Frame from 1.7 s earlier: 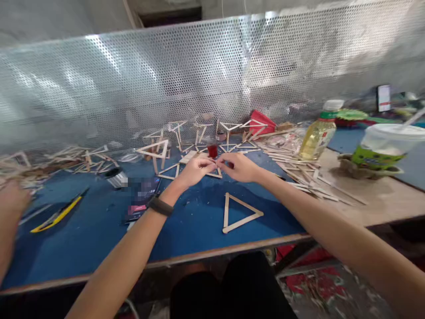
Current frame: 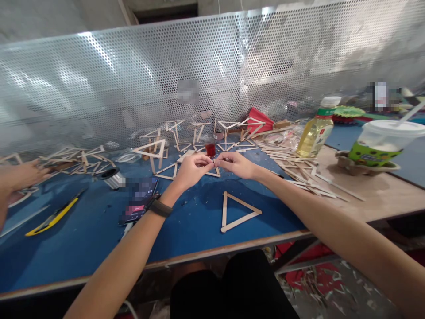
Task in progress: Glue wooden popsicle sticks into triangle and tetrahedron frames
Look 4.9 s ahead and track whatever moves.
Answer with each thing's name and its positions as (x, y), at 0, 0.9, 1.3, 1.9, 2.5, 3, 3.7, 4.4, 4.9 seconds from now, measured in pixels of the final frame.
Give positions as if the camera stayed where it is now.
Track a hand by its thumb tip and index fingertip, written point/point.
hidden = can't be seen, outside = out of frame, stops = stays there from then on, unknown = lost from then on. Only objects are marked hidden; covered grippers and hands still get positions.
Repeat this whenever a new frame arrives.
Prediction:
left hand: (218, 165)/(213, 166) (218, 165)/(217, 166) (217, 163)/(217, 166) (217, 161)/(214, 167) (209, 159)/(207, 168) (208, 160)/(207, 165) (208, 161)/(208, 163) (210, 162)/(214, 165) (214, 161)/(213, 165)

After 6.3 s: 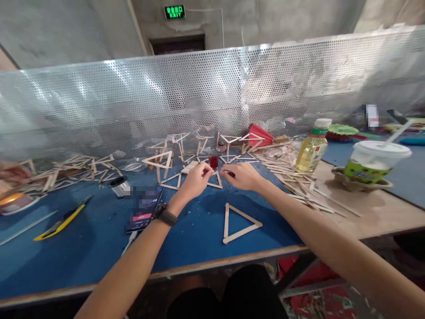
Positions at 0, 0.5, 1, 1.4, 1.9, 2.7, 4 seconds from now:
left hand: (213, 170)/(211, 174) (217, 176)/(220, 174) (222, 179)/(224, 178) (222, 178)/(222, 178) (221, 177)/(220, 179) (222, 177)/(223, 180) (218, 172)/(220, 177)
right hand: (224, 173)/(223, 175) (225, 174)/(224, 176) (226, 176)/(233, 179) (228, 176)/(234, 177) (226, 178)/(232, 180) (224, 176)/(237, 178) (216, 180)/(223, 188)

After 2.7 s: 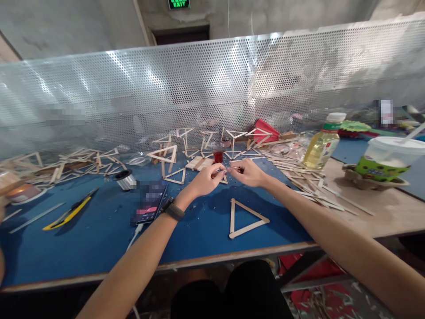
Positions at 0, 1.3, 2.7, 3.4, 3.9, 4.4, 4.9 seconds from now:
left hand: (227, 172)/(228, 175) (224, 166)/(225, 172) (225, 168)/(224, 176) (222, 169)/(225, 171) (227, 172)/(225, 179) (224, 173)/(221, 182) (220, 172)/(221, 174)
right hand: (229, 171)/(242, 173) (221, 175)/(228, 183) (223, 168)/(221, 172) (223, 170)/(226, 178) (222, 168)/(222, 174) (225, 172)/(229, 180) (225, 177)/(218, 159)

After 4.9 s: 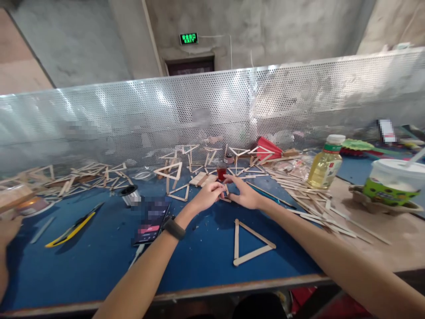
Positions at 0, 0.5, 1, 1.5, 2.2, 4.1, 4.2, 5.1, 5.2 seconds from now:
wooden popsicle stick: hidden hidden hidden hidden hidden (232, 189) (232, 188) (239, 203) (240, 205)
left hand: (225, 189)/(226, 192) (223, 187)/(221, 196) (224, 189)/(225, 197) (223, 190)/(222, 200) (216, 183)/(218, 189) unknown
right hand: (230, 195)/(222, 176) (224, 194)/(228, 200) (224, 186)/(227, 195) (229, 188)/(231, 193) (234, 180)/(235, 188) (232, 185)/(230, 187) (232, 185)/(229, 186) (235, 181)/(232, 186) (236, 178)/(232, 185)

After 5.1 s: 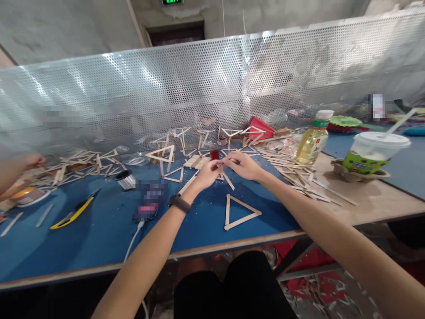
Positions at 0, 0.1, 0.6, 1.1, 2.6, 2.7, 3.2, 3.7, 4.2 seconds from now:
wooden popsicle stick: (228, 180) (228, 181) (210, 174) (189, 166) hidden hidden (191, 197) stops
left hand: (228, 166)/(226, 165) (227, 163)/(226, 169) (211, 153)/(211, 163) (174, 135)/(181, 141) (231, 182)/(230, 169) (236, 171)/(236, 181) (210, 92)/(198, 114) (205, 125)/(200, 132) (226, 136)/(218, 155)
right hand: (225, 160)/(222, 165) (225, 158)/(222, 165) (231, 155)/(230, 158) (225, 183)/(215, 175) (238, 123)/(248, 131) (238, 121)/(246, 128) (214, 155)/(212, 151) (240, 110)/(245, 119) (215, 76)/(214, 91)

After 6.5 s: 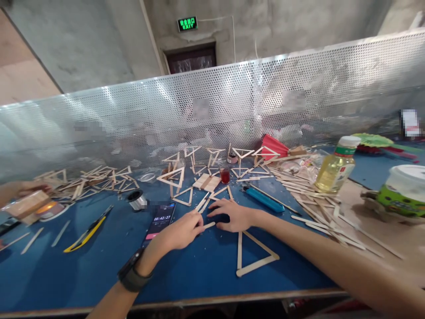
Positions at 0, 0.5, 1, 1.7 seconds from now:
wooden popsicle stick: (205, 227) (185, 197) (215, 206) hidden
left hand: (207, 224)/(199, 231) (193, 189)/(194, 185) (205, 167)/(208, 175) (189, 167)/(195, 178)
right hand: (217, 227)/(207, 219) (215, 230)/(207, 231) (223, 186)/(221, 197) (260, 150)/(262, 163)

